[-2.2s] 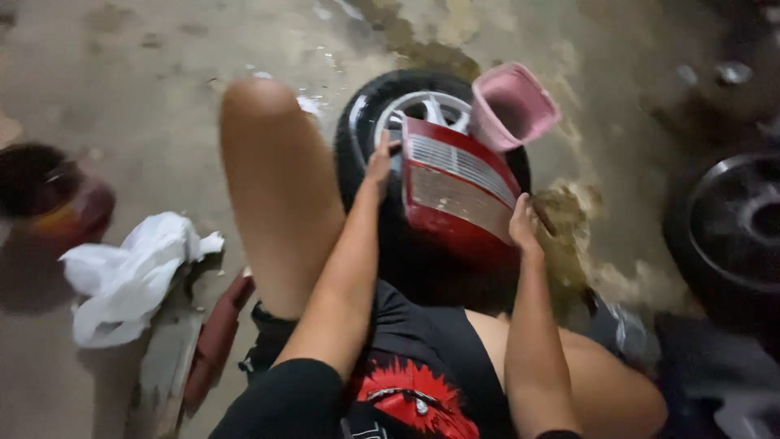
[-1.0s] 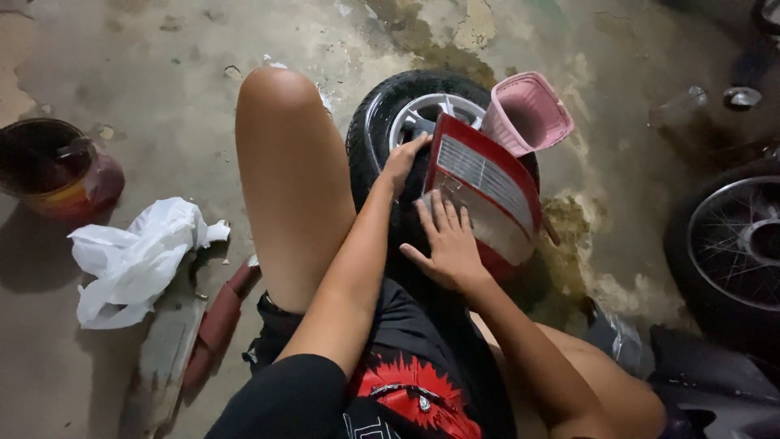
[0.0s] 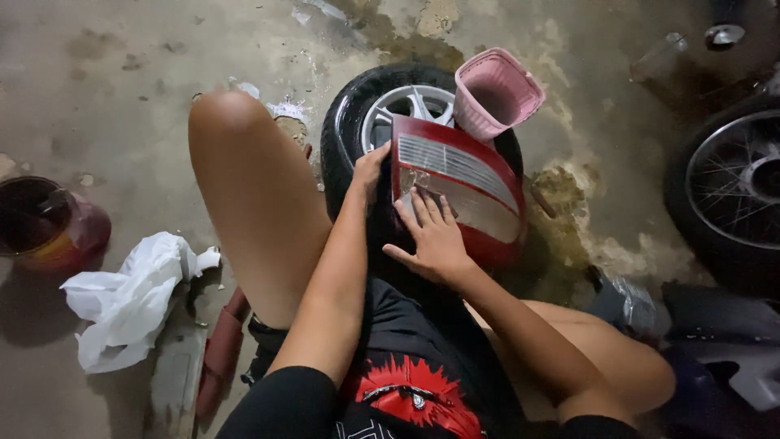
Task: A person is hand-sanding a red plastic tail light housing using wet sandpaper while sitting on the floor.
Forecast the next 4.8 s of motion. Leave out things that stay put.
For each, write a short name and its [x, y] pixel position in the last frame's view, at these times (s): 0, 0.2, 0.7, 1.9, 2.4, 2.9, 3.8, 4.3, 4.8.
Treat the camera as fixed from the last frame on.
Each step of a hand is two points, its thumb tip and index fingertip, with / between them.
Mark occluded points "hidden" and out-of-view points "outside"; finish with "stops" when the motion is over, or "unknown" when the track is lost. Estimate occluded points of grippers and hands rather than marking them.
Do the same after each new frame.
red tail light housing: [458, 190] [463, 192] [470, 210] [472, 211] [472, 206] [431, 148] [414, 145] [405, 142] [393, 161]
piece of wet sandpaper: [414, 204] [413, 179] [421, 192] hidden hidden hidden hidden [480, 129] [489, 112]
left hand: [397, 140]/[393, 142] [389, 145]/[401, 143] [400, 155]/[397, 162] [420, 150]/[411, 156] [423, 150]/[412, 148] [369, 86]/[353, 101] [373, 87]/[368, 95] [363, 75]/[352, 87] [357, 111]/[333, 104]
right hand: [385, 249]/[398, 200] [380, 218]/[398, 176] [391, 225]/[406, 186] [529, 249]/[527, 259] [537, 212]/[525, 222] [514, 151]/[494, 163] [492, 140]/[499, 163] [463, 145]/[468, 131] [477, 139]/[483, 118]

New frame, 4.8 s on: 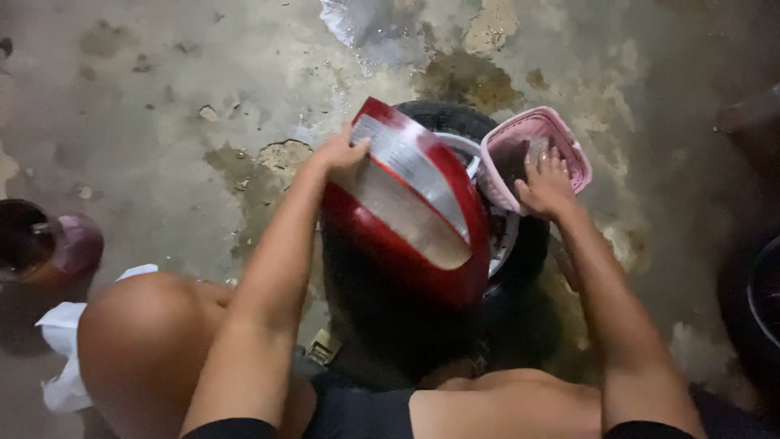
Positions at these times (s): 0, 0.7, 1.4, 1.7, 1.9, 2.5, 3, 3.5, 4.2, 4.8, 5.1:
red tail light housing: [408, 199] [426, 193] [416, 203] [420, 211] [420, 209] [412, 197] [402, 185] [403, 190] [412, 195] [407, 189] [416, 190]
piece of wet sandpaper: [537, 152] [469, 202] [531, 172] [521, 183] [515, 191] [495, 215] [514, 204] [508, 208] [501, 213] [517, 229] [509, 205]
left hand: [375, 142]/[352, 124] [409, 168]/[388, 139] [445, 172]/[440, 139] [406, 129]/[386, 110] [417, 134]/[390, 112] [468, 222]/[473, 175] [467, 292]/[487, 267] [449, 196]/[444, 149] [450, 187]/[455, 155] [479, 302]/[500, 283] [479, 268]/[487, 227]
right hand: [515, 183]/[529, 157] [485, 239]/[455, 212] [519, 197]/[518, 172] [524, 194]/[529, 175] [514, 198]/[518, 181] [507, 252]/[484, 227] [544, 236]/[515, 216] [524, 184]/[514, 166] [523, 258]/[492, 223] [550, 254]/[516, 235] [524, 245]/[508, 214]

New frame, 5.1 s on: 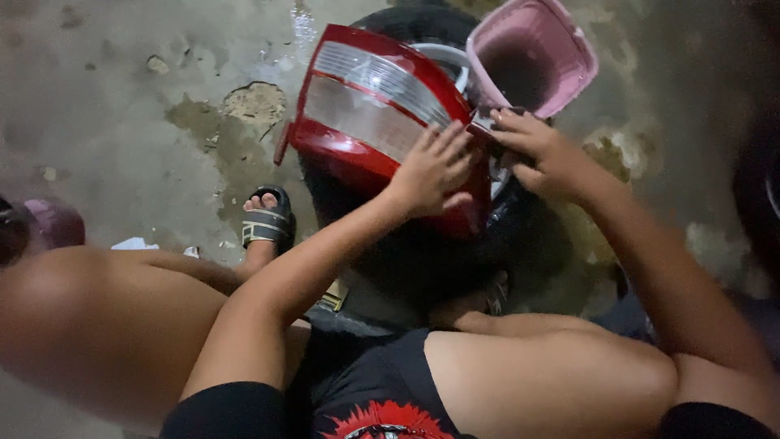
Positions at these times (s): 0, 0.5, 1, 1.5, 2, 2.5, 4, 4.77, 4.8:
red tail light housing: [388, 124] [387, 123] [392, 130] [401, 126] [393, 127] [397, 125] [406, 112] stops
piece of wet sandpaper: [490, 123] [432, 101] [325, 34] [469, 131] [339, 29] [430, 79] [500, 190] [359, 35] [360, 36]
left hand: [468, 199]/[472, 152] [351, 83]/[324, 63] [335, 95]/[310, 71] [338, 84]/[322, 73] [331, 85]/[322, 73] [337, 75]/[332, 72] [351, 62]/[331, 60] [304, 43]/[337, 70] [303, 42]/[337, 70]
right hand: [512, 165]/[490, 134] [428, 159]/[425, 108] [322, 72]/[311, 55] [457, 195]/[463, 136] [323, 65]/[342, 39] [425, 108]/[428, 93] [461, 200]/[494, 181] [330, 63]/[344, 42] [329, 62]/[343, 42]

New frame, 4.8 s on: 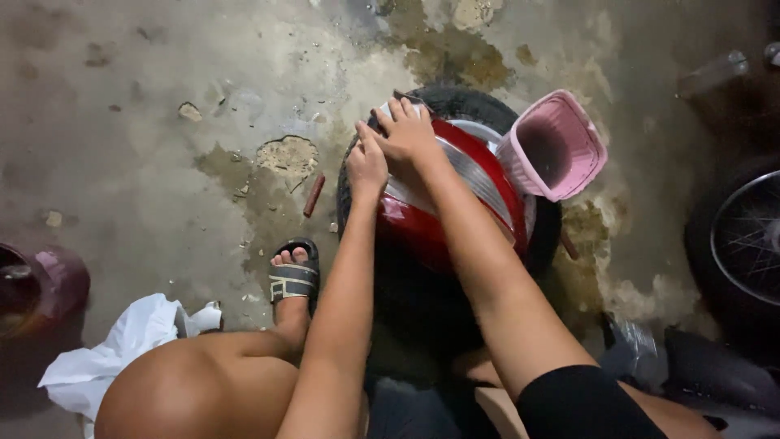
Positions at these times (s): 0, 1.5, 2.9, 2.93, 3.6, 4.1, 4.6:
piece of wet sandpaper: [397, 107] [524, 257] [528, 215] [528, 215] [530, 217] [509, 212] [456, 191]
left hand: [362, 120]/[379, 141] [393, 136]/[370, 128] [383, 142]/[371, 127] [382, 142]/[371, 126] [377, 144]/[371, 127] [378, 144]/[372, 127] [370, 145]/[373, 131]
right hand: [368, 130]/[376, 108] [476, 269]/[521, 250] [475, 246]/[519, 209] [475, 246]/[519, 209] [494, 252]/[515, 215] [495, 235]/[498, 222] [441, 208]/[450, 200]

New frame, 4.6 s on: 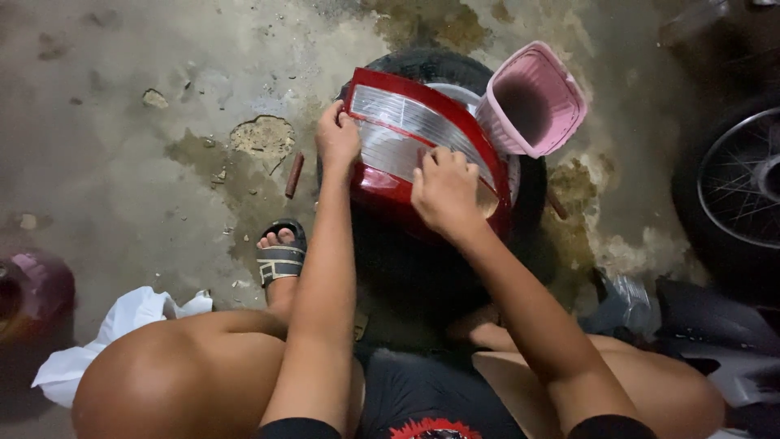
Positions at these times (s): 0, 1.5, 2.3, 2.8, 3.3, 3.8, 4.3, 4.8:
piece of wet sandpaper: [429, 155] [366, 105] [438, 133] [347, 89] [449, 115] [471, 132] [492, 148] [390, 79]
left hand: [341, 118]/[342, 104] [287, 113]/[305, 111] [301, 98]/[313, 100] [291, 98]/[307, 98] [359, 111]/[334, 97] [357, 100]/[337, 91] [347, 96]/[341, 96] [299, 92]/[333, 95]
right hand: [415, 172]/[424, 165] [326, 119]/[340, 121] [416, 176]/[427, 131] [321, 121]/[330, 93] [417, 133]/[436, 109] [472, 238]/[500, 238] [444, 171]/[484, 144] [345, 114]/[376, 80]

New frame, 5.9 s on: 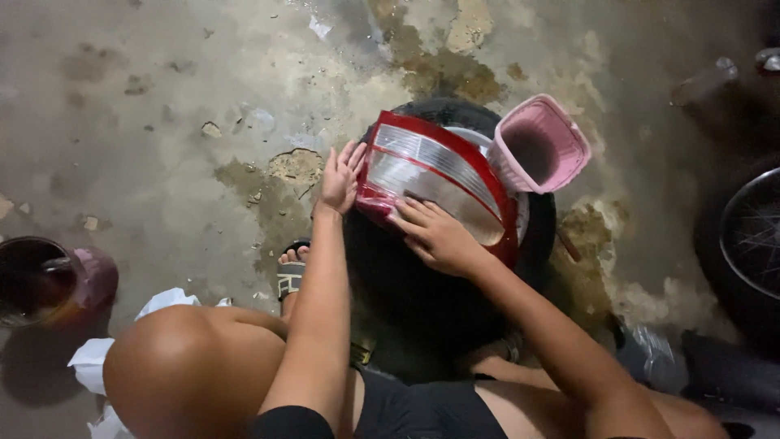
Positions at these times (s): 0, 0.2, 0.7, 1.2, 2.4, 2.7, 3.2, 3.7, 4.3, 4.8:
piece of wet sandpaper: [406, 204] [458, 238] [396, 194] [370, 190] [362, 169] [399, 185] [500, 211] [396, 157] [473, 192] hidden
left hand: [329, 145]/[354, 137] [327, 142]/[355, 135] [307, 151]/[352, 135] [316, 145]/[357, 139] [302, 151]/[350, 142] [323, 142]/[355, 141] [367, 159]/[358, 139] [335, 133]/[353, 135] [385, 141]/[372, 134] [400, 150]/[373, 129]
right hand: [408, 241]/[392, 218] [457, 271]/[441, 249] [394, 237]/[382, 203] [368, 219]/[361, 191] [341, 221]/[346, 177] [383, 246]/[383, 195] [475, 267]/[487, 213] [378, 214]/[383, 164] [428, 234]/[461, 193] [493, 258]/[521, 255]

